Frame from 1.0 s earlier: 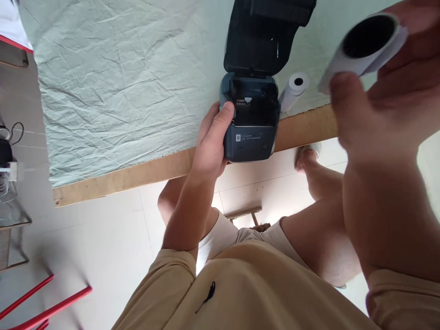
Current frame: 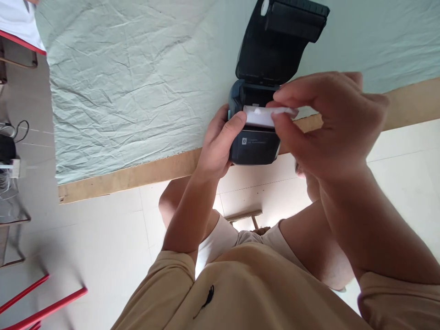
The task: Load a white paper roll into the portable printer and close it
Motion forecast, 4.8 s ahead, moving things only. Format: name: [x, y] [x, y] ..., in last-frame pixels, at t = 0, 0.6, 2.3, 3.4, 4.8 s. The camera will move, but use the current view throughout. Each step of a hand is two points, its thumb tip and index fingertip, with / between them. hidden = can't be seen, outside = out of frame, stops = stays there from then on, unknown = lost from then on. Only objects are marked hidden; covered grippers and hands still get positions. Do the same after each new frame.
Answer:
white paper roll with wide black core: [264, 115] [261, 122] [263, 118] [372, 74] [354, 80]
white paper roll with narrow core: [297, 96] [297, 96] [297, 96] [297, 96] [269, 102]
left hand: [244, 90]/[248, 111] [257, 137]/[239, 87] [213, 81]/[248, 112] [244, 105]/[253, 118] [250, 102]/[250, 118]
right hand: [275, 115]/[263, 118] [303, 102]/[327, 21] [315, 94]/[326, 102] [329, 92]/[326, 83] [268, 111]/[260, 106]

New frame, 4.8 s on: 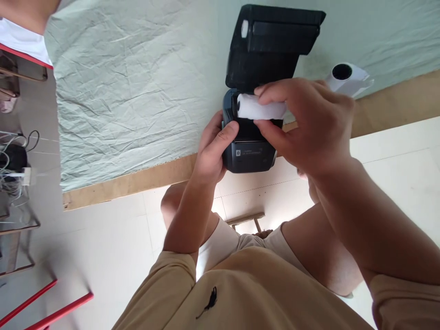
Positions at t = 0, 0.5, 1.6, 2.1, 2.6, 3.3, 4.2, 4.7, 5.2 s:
white paper roll with wide black core: [345, 80] [345, 80] [345, 80] [345, 80] [345, 80] [345, 80] [345, 80] [335, 84] [336, 71]
white paper roll with narrow core: [260, 107] [255, 129] [256, 148] [257, 145] [265, 132] [283, 107] [288, 105] stops
left hand: [239, 108]/[241, 123] [253, 124]/[239, 102] [240, 118]/[240, 106] [219, 94]/[244, 105] unknown
right hand: [260, 116]/[252, 110] [273, 137]/[268, 142] [266, 128]/[270, 92] [267, 136]/[269, 90] [284, 109]/[302, 83] [277, 114]/[268, 110] [283, 124]/[291, 79] [306, 101]/[333, 60] [284, 110]/[312, 64]

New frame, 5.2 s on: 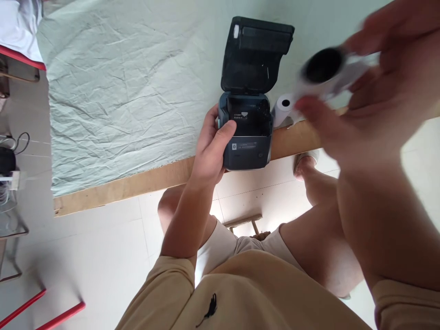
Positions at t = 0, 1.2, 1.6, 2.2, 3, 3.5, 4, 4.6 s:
white paper roll with wide black core: [324, 75] [253, 146] [250, 153] [244, 147] [255, 132] [367, 80] [338, 83] [338, 83]
white paper roll with narrow core: [284, 109] [284, 109] [284, 109] [284, 109] [284, 109] [284, 109] [284, 109] [299, 90]
left hand: [227, 105]/[229, 106] [240, 146]/[232, 110] [244, 123]/[244, 124] [201, 105]/[220, 133] [229, 111]/[244, 118] [228, 107]/[239, 116] [229, 107]/[238, 120] [228, 108]/[238, 114]
right hand: [277, 113]/[302, 68] [272, 126]/[290, 154] [252, 133]/[283, 155] [254, 147]/[282, 141] [261, 135]/[259, 120] [325, 96]/[339, 76] [283, 126]/[288, 78] [273, 119]/[286, 88]

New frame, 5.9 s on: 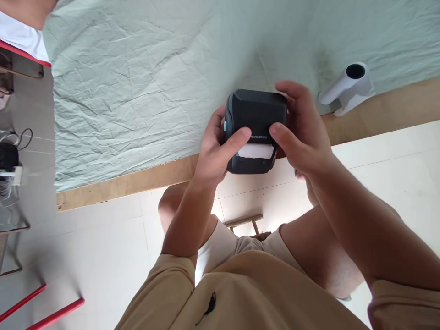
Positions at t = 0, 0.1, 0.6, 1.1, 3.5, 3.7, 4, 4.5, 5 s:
dark portable label printer: [255, 129] [255, 129] [256, 131] [256, 127] [259, 139] [261, 137] [263, 130] [256, 126] [254, 122]
white paper roll with narrow core: [255, 151] [255, 151] [254, 152] [253, 146] [260, 134] [268, 132] [267, 141] [261, 179] [259, 181]
left hand: [248, 131]/[239, 107] [246, 121]/[243, 116] [241, 114]/[247, 118] [233, 116]/[250, 119] [262, 113]/[259, 116] [247, 100]/[255, 107] [255, 117]/[251, 121] [244, 135]/[241, 114] [239, 146]/[239, 116]

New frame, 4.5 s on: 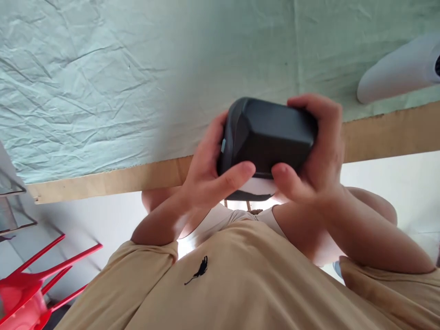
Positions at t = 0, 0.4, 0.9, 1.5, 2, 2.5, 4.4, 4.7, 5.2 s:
dark portable label printer: [267, 145] [266, 143] [265, 144] [262, 144] [259, 144] [264, 141] [263, 141] [262, 138] [262, 137]
white paper roll with wide black core: [400, 70] [400, 70] [400, 70] [400, 70] [400, 70] [400, 70] [389, 74] [392, 69] [387, 79]
white paper roll with narrow core: [258, 186] [259, 184] [255, 182] [256, 176] [252, 177] [273, 148] [343, 110] stops
left hand: [249, 159]/[247, 112] [241, 183]/[244, 120] [245, 156]/[247, 116] [232, 130]/[243, 123] [213, 109]/[234, 131] [239, 123]/[256, 114] [238, 122]/[247, 125] [234, 122]/[246, 125] [232, 122]/[244, 122]
right hand: [268, 178]/[274, 106] [266, 174]/[273, 96] [267, 169]/[272, 105] [268, 162]/[279, 98] [269, 174]/[283, 103] [302, 116]/[294, 120] [345, 102]/[385, 53] [341, 95]/[395, 39] [337, 101]/[382, 48]

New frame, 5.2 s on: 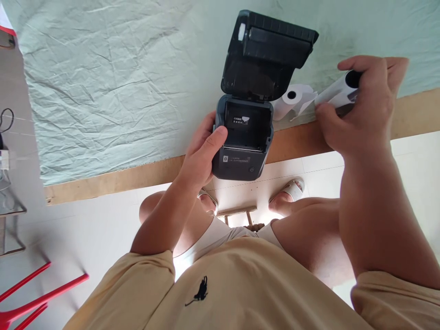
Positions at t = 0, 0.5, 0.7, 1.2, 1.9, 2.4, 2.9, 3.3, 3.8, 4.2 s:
white paper roll with wide black core: [338, 92] [278, 113] [250, 128] [246, 138] [242, 159] [240, 152] [241, 140] [250, 134] [252, 139] [351, 89]
left hand: [219, 116]/[231, 121] [229, 125]/[235, 118] [227, 127]/[235, 118] [242, 154]/[230, 109] [238, 130]/[239, 126] [189, 106]/[230, 119] [200, 105]/[236, 122] [229, 137]/[243, 122] [224, 140]/[241, 119] [229, 129]/[240, 124]
right hand: [310, 111]/[328, 72] [278, 126]/[274, 96] [269, 127]/[253, 134] [291, 124]/[289, 112] [251, 143]/[283, 160] [253, 149]/[284, 147] [276, 129]/[307, 137] [269, 119]/[261, 122] [258, 138]/[258, 138] [336, 99]/[321, 75]

